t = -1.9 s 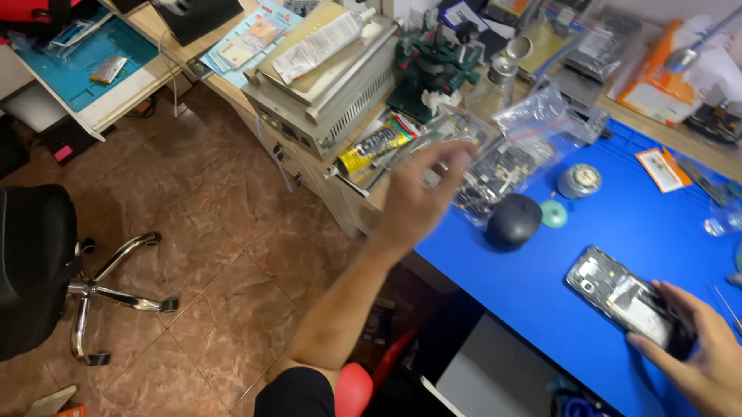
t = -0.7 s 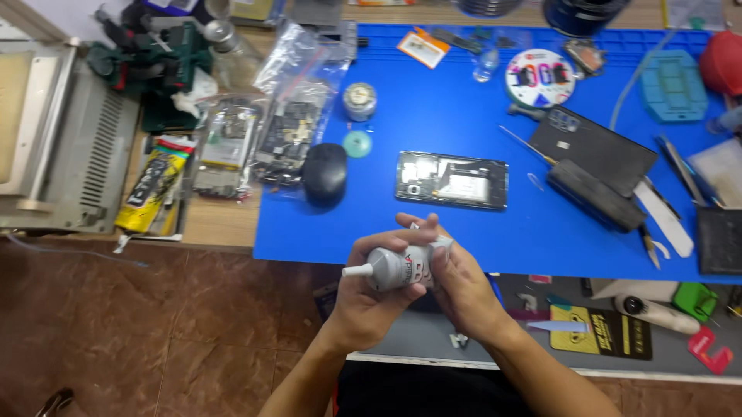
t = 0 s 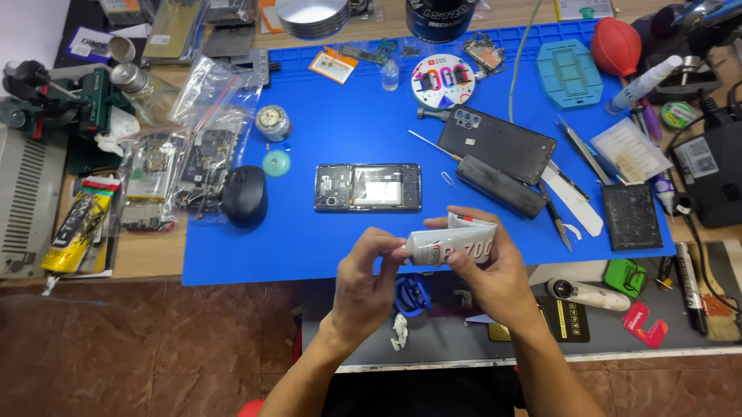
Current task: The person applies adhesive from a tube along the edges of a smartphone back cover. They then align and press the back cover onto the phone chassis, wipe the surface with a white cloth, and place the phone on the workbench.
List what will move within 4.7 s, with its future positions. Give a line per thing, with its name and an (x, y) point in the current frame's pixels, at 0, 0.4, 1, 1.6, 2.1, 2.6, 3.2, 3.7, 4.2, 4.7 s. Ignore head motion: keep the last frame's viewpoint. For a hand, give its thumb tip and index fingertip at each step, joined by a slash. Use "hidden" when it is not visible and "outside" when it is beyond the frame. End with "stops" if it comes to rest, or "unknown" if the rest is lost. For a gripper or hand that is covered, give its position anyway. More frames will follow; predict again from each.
silver adhesive tube: (452, 243) (472, 238) (642, 231) (487, 226) (427, 232) (478, 204) (474, 207) (417, 212) (373, 217) (386, 219)
small white tube cap: (399, 249) (412, 244) (612, 204) (434, 217) (367, 232) (350, 183) (335, 137) stops
black phone back cover: (499, 142) (499, 142) (519, 139) (356, 241) (344, 252) (344, 252) (339, 249) (282, 257) (296, 265) (279, 269)
left hand: (404, 247)/(404, 244) (390, 242)/(403, 234) (498, 123)/(501, 120) (352, 226)/(343, 193) (363, 220)/(361, 232) (344, 122)/(334, 99) (330, 290)/(304, 234) (262, 209)/(322, 181) (274, 225)/(326, 186) (259, 218)/(320, 185)
right hand: (450, 255)/(455, 206) (474, 250)/(480, 206) (671, 247)/(650, 214) (503, 233)/(499, 202) (433, 238)/(442, 196) (516, 196)/(460, 183) (513, 198)/(463, 186) (427, 229)/(452, 177) (377, 224)/(407, 179) (396, 227)/(420, 181)

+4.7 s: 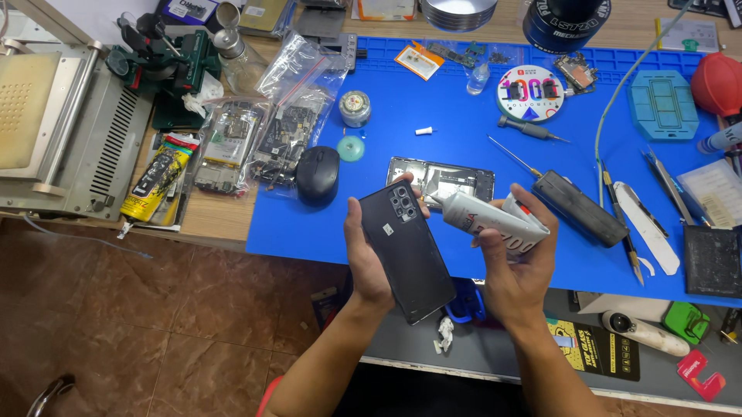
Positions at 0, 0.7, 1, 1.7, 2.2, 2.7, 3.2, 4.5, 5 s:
silver adhesive tube: (492, 221) (508, 218) (493, 226) (477, 222) (467, 228) (466, 231) (462, 236) (456, 250) (456, 254)
black phone back cover: (406, 251) (401, 253) (405, 256) (405, 264) (402, 260) (399, 258) (390, 254) (360, 242) (346, 234)
left hand: (352, 199)/(412, 176) (349, 198)/(409, 176) (355, 206)/(418, 180) (355, 222)/(416, 186) (353, 219)/(407, 184) (351, 218)/(405, 181) (337, 214)/(394, 176) (299, 203)/(357, 164) (283, 198)/(334, 159)
right hand: (490, 231)/(521, 189) (540, 223)/(511, 191) (494, 237)/(519, 192) (471, 234)/(507, 193) (461, 236)/(494, 203) (460, 239)/(491, 207) (455, 243)/(484, 212) (449, 257)/(474, 225) (450, 264)/(474, 234)

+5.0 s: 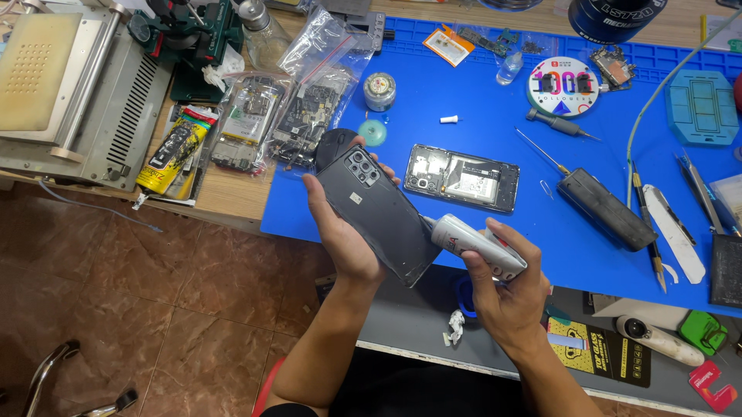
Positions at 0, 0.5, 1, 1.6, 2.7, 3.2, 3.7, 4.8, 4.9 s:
silver adhesive tube: (478, 246) (478, 249) (478, 252) (468, 257) (456, 270) (453, 279) (465, 283) (605, 216) (580, 223)
black phone back cover: (378, 215) (363, 208) (352, 203) (347, 207) (344, 207) (340, 205) (343, 206) (442, 198) (435, 195)
left hand: (305, 177)/(359, 140) (287, 173)/(340, 134) (271, 177)/(322, 132) (268, 206)/(312, 138) (273, 220)/(305, 145) (270, 223)/(296, 146) (268, 234)/(292, 150) (400, 233)/(391, 197) (397, 234)/(387, 198)
right hand: (470, 256)/(498, 227) (470, 260)/(498, 229) (471, 264)/(497, 233) (463, 268)/(490, 242) (449, 284)/(475, 256) (449, 293)/(473, 265) (460, 300)/(484, 263) (626, 229)/(613, 207) (582, 227)/(595, 207)

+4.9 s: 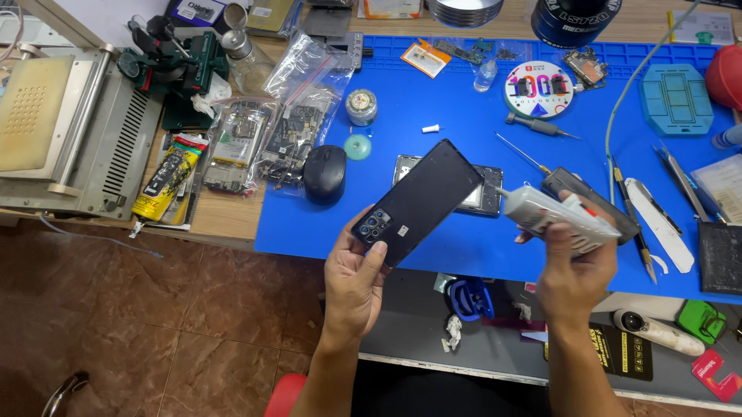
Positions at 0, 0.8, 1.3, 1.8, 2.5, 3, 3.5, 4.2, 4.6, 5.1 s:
silver adhesive tube: (558, 220) (529, 217) (513, 219) (505, 221) (490, 229) (477, 234) (465, 241) (446, 256) (438, 267) (506, 235)
black phone back cover: (417, 203) (413, 204) (414, 202) (415, 196) (412, 193) (407, 191) (402, 190) (389, 183) (380, 183) (404, 193)
left hand: (383, 243)/(372, 209) (381, 246)/(372, 212) (387, 243)/(378, 210) (391, 239)/(383, 204) (388, 235)/(379, 201) (387, 233)/(376, 198) (384, 230)/(370, 197) (383, 228)/(364, 195) (376, 227)/(357, 198) (406, 244)/(376, 192)
right hand: (559, 224)/(572, 204) (520, 223)/(549, 200) (505, 221)/(535, 196) (497, 225)/(524, 200) (485, 233)/(508, 209) (470, 240)/(493, 214) (457, 247)/(479, 221) (442, 268)/(459, 242) (433, 278)/(450, 251) (538, 227)/(492, 206)

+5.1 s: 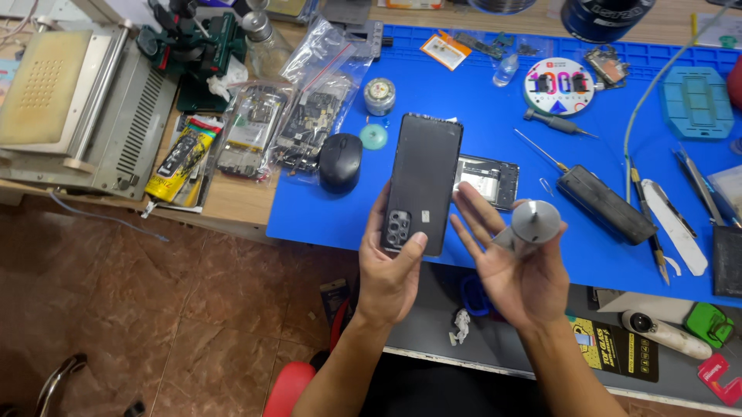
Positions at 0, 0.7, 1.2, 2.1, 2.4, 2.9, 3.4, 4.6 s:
silver adhesive tube: (527, 228) (524, 236) (493, 245) (480, 248) (474, 251) (484, 250) (479, 254) (464, 270)
black phone back cover: (422, 184) (370, 193) (366, 195) (362, 194) (358, 194) (357, 194) (360, 195) (353, 198)
left hand: (423, 235)/(392, 183) (327, 194)/(381, 156) (328, 201)/(382, 160) (325, 205)/(374, 160) (323, 206)/(369, 159) (323, 210)/(370, 161) (327, 207)/(374, 162) (322, 213)/(367, 165)
right hand: (561, 221)/(515, 199) (536, 243)/(533, 220) (489, 254)/(504, 225) (474, 258)/(495, 231) (469, 262)/(488, 235) (478, 260)/(498, 230) (472, 262)/(494, 236) (459, 284)/(479, 255)

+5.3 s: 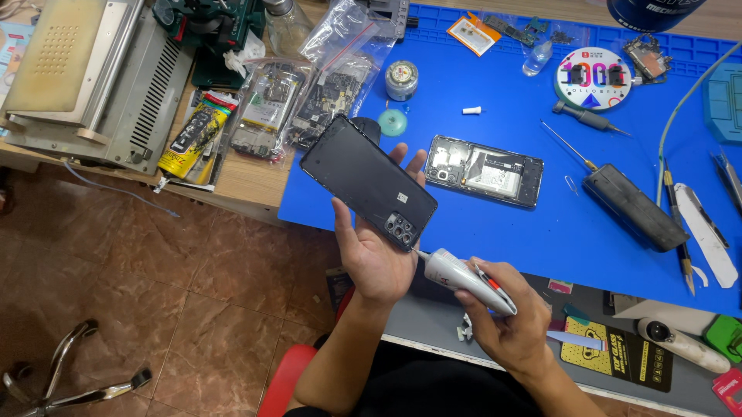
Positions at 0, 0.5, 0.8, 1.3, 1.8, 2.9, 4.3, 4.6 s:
silver adhesive tube: (467, 279) (470, 285) (470, 286) (512, 255) (604, 251) (638, 264) (583, 247) (576, 250)
small white tube cap: (472, 111) (472, 111) (472, 111) (472, 111) (472, 111) (472, 111) (560, 206) (572, 225)
black phone back cover: (369, 183) (372, 183) (373, 183) (388, 184) (370, 174) (395, 188) (437, 190) (437, 190)
left hand: (332, 197)/(389, 151) (331, 191)/(388, 148) (332, 192)/(390, 149) (347, 182)/(401, 147) (329, 162)/(385, 142) (396, 132)/(380, 113) (541, 200)/(553, 190) (550, 214)/(562, 206)
right hand: (461, 296)/(483, 265) (463, 302)/(487, 269) (462, 302)/(485, 269) (552, 257)/(502, 228) (612, 255)/(573, 229) (691, 318)/(631, 243) (576, 268)/(596, 216) (567, 270)/(589, 220)

